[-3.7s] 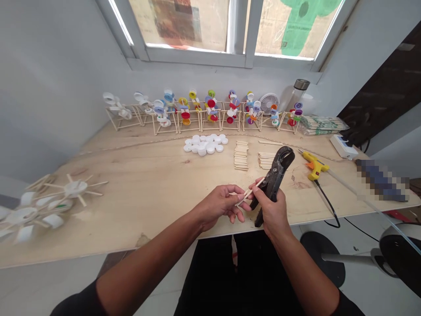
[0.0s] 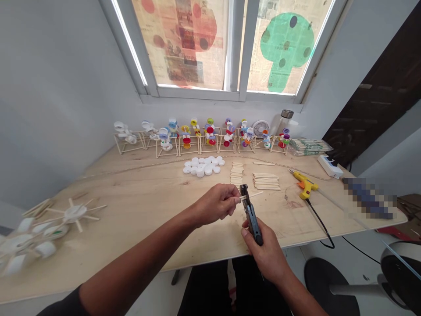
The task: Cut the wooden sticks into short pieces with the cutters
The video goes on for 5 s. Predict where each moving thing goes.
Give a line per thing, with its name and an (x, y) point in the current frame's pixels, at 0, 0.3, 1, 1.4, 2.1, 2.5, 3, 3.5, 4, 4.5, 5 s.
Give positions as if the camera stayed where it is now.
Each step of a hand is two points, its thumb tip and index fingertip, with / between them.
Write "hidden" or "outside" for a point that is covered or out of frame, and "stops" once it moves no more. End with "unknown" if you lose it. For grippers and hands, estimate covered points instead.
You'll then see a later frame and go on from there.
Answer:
black cutters: (251, 217) (251, 216) (247, 211) (247, 210) (249, 210) (246, 210) (246, 210) (245, 217) (247, 221) (245, 221) (244, 218)
left hand: (243, 201)/(239, 205) (240, 200)/(238, 207) (234, 194)/(234, 200) (236, 194)/(236, 199) (230, 191)/(226, 195) (238, 192)/(239, 199) (233, 197)/(234, 202) (232, 201)/(235, 201) (235, 207)/(236, 210) (238, 204)/(233, 213) (237, 201)/(234, 209)
right hand: (244, 231)/(242, 231) (244, 228)/(243, 232) (240, 223)/(242, 228) (240, 222)/(243, 227) (241, 223)/(243, 228) (241, 223)/(243, 228) (240, 225)/(241, 228) (238, 234)/(237, 231) (241, 239)/(240, 233) (243, 237)/(243, 233) (242, 232)/(244, 231)

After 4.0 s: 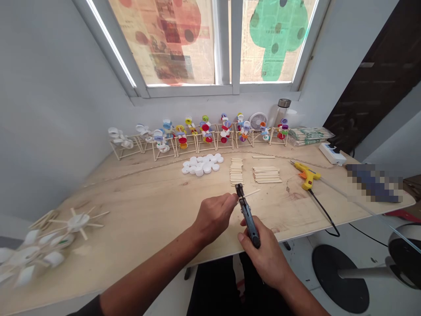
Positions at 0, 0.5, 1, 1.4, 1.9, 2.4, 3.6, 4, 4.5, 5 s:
black cutters: (247, 217) (246, 217) (244, 214) (244, 209) (244, 206) (245, 211) (244, 210) (243, 208) (243, 213) (245, 215)
long wooden stick: (245, 197) (243, 198) (242, 194) (241, 190) (241, 188) (242, 194) (240, 192) (239, 191) (240, 195) (241, 196)
left hand: (234, 204)/(235, 207) (236, 202)/(231, 211) (235, 198)/(232, 207) (233, 194)/(231, 203) (231, 195)/(231, 196) (231, 198)/(233, 197) (232, 196)/(232, 204) (227, 196)/(230, 195) (231, 203)/(231, 208) (234, 202)/(235, 211)
right hand: (242, 235)/(241, 230) (244, 233)/(244, 229) (243, 228)/(245, 227) (240, 223)/(241, 226) (239, 220)/(241, 224) (240, 228)/(240, 224) (240, 223)/(241, 226) (240, 221)/(241, 225) (241, 229)/(242, 227) (243, 231)/(244, 229)

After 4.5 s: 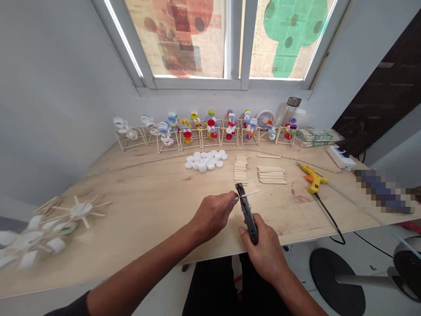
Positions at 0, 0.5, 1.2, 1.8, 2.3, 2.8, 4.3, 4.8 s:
black cutters: (247, 214) (249, 216) (248, 215) (247, 213) (248, 211) (248, 207) (242, 207) (286, 219)
long wooden stick: (245, 195) (247, 196) (245, 196) (245, 193) (243, 193) (245, 189) (230, 197) hidden
left hand: (236, 203)/(235, 208) (239, 202)/(240, 211) (240, 200)/(238, 212) (237, 200)/(236, 207) (240, 196)/(237, 208) (235, 195)/(234, 199) (233, 198)/(230, 209) (260, 210)/(261, 210)
right hand: (244, 230)/(245, 229) (246, 232)/(247, 231) (245, 228)/(248, 230) (244, 229)/(247, 228) (245, 226)/(247, 228) (246, 223)/(248, 226) (241, 223)/(248, 226) (276, 227)/(271, 224)

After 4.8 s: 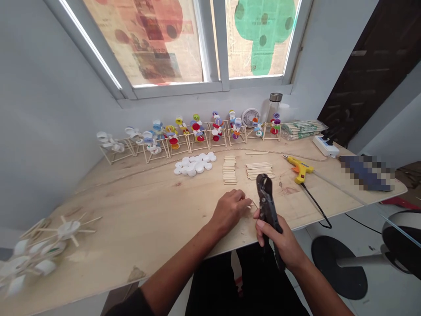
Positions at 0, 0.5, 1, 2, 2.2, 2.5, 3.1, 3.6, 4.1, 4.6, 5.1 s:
black cutters: (268, 211) (283, 215) (281, 214) (287, 216) (287, 216) (285, 217) (284, 217) (284, 206) (266, 194) (262, 194) (262, 194)
short wooden stick: hidden hidden hidden hidden hidden hidden hidden (248, 200) (236, 206) (236, 222) (241, 214)
long wooden stick: hidden hidden hidden hidden hidden hidden hidden (260, 196) (249, 206) (247, 207) (246, 208)
left hand: (248, 206)/(249, 206) (238, 196)/(238, 200) (231, 189)/(232, 192) (255, 183)/(257, 179) (256, 182)/(257, 179) (256, 183)/(258, 180) (255, 183)/(258, 179) (255, 203)/(251, 210) (244, 209)/(239, 222) (245, 212)/(247, 230) (246, 213)/(243, 231)
right hand: (258, 220)/(255, 218) (274, 218)/(267, 217) (273, 217)/(267, 217) (279, 220)/(271, 219) (279, 219)/(271, 218) (276, 222)/(268, 219) (273, 222)/(268, 219) (272, 209)/(269, 203) (251, 198)/(254, 200) (247, 200)/(250, 202) (247, 200)/(250, 206)

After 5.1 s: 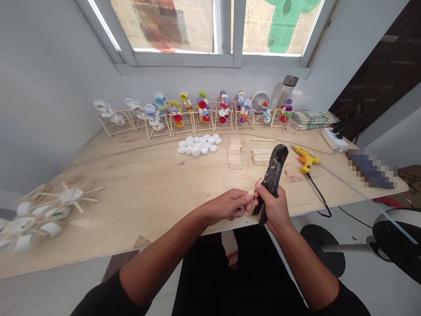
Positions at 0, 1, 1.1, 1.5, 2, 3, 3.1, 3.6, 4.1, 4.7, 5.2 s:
black cutters: (272, 179) (275, 179) (277, 179) (275, 200) (258, 204) (252, 205) (252, 205) (253, 206) (251, 206) (254, 203) (253, 201)
short wooden stick: (249, 196) hidden hidden hidden hidden hidden hidden hidden hidden (221, 176) hidden
long wooden stick: (255, 190) (258, 189) (259, 186) (244, 174) (252, 184) (250, 186) (251, 186) (252, 187) (250, 187) (248, 185) (249, 183)
left hand: (255, 196)/(249, 212) (260, 196)/(254, 209) (258, 195)/(251, 209) (240, 185)/(228, 202) (251, 191)/(231, 203) (245, 192)/(229, 205) (245, 193)/(229, 205) (248, 194)/(230, 205) (246, 193)/(229, 205) (228, 181)/(233, 175) (240, 189)/(240, 190)
right hand: (256, 183)/(258, 190) (259, 183)/(260, 186) (260, 184)/(261, 184) (262, 212)/(261, 205) (252, 223)/(249, 214) (250, 219)/(253, 219) (251, 219)/(253, 220) (249, 219)/(254, 224) (247, 218)/(250, 222) (247, 216)/(251, 223) (246, 214)/(249, 221)

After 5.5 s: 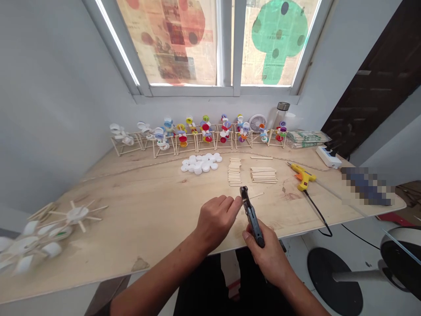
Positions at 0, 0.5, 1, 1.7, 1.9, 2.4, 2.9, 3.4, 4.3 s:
left hand: (236, 206)/(237, 206) (236, 203)/(239, 199) (241, 209)/(240, 218) (236, 206)/(236, 209) (237, 209)/(236, 215) (236, 205)/(236, 209) (241, 203)/(239, 218) (238, 204)/(237, 213) (236, 202)/(237, 209)
right hand: (246, 232)/(248, 239) (245, 235)/(246, 237) (250, 237)/(252, 239) (245, 233)/(249, 238) (246, 236)/(249, 238) (245, 232)/(248, 236) (247, 235)/(247, 233) (246, 230)/(248, 230) (245, 229)/(245, 228)

